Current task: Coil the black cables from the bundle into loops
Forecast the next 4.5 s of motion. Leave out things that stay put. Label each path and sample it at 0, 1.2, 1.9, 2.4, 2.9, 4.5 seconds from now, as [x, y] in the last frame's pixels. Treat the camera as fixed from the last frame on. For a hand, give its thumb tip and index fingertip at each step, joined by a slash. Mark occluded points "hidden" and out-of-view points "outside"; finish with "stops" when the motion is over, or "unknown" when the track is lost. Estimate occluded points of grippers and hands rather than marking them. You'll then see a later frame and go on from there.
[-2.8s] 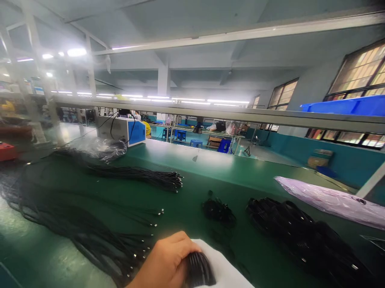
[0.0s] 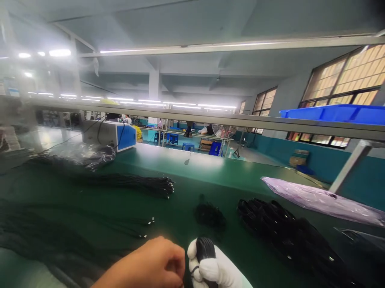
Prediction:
black cable: [205, 260] [212, 264] [202, 269] [187, 259] [183, 259] [180, 257]
left hand: [175, 282]/[180, 283] [186, 276]/[181, 278] [192, 261]/[205, 243] [198, 244]/[184, 239] [186, 264]/[182, 263] [178, 248]/[183, 238]
right hand: [202, 257]/[193, 249] [198, 272]/[193, 257] unknown

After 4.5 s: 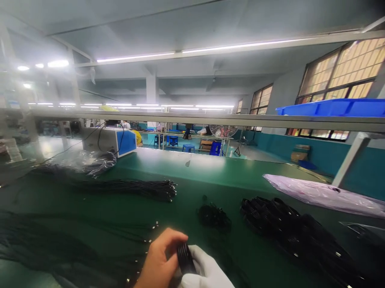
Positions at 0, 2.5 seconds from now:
left hand: [183, 252]/[188, 242] [160, 241]/[165, 241]

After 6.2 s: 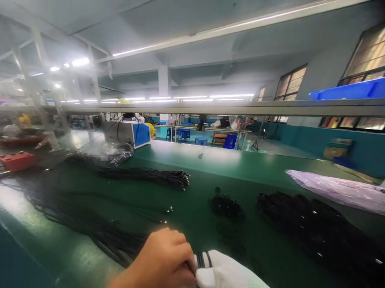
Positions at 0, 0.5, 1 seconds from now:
black cable: [203, 262] [205, 250] [218, 239]
left hand: [191, 270]/[187, 269] [182, 250]/[185, 262] [191, 259]/[192, 271]

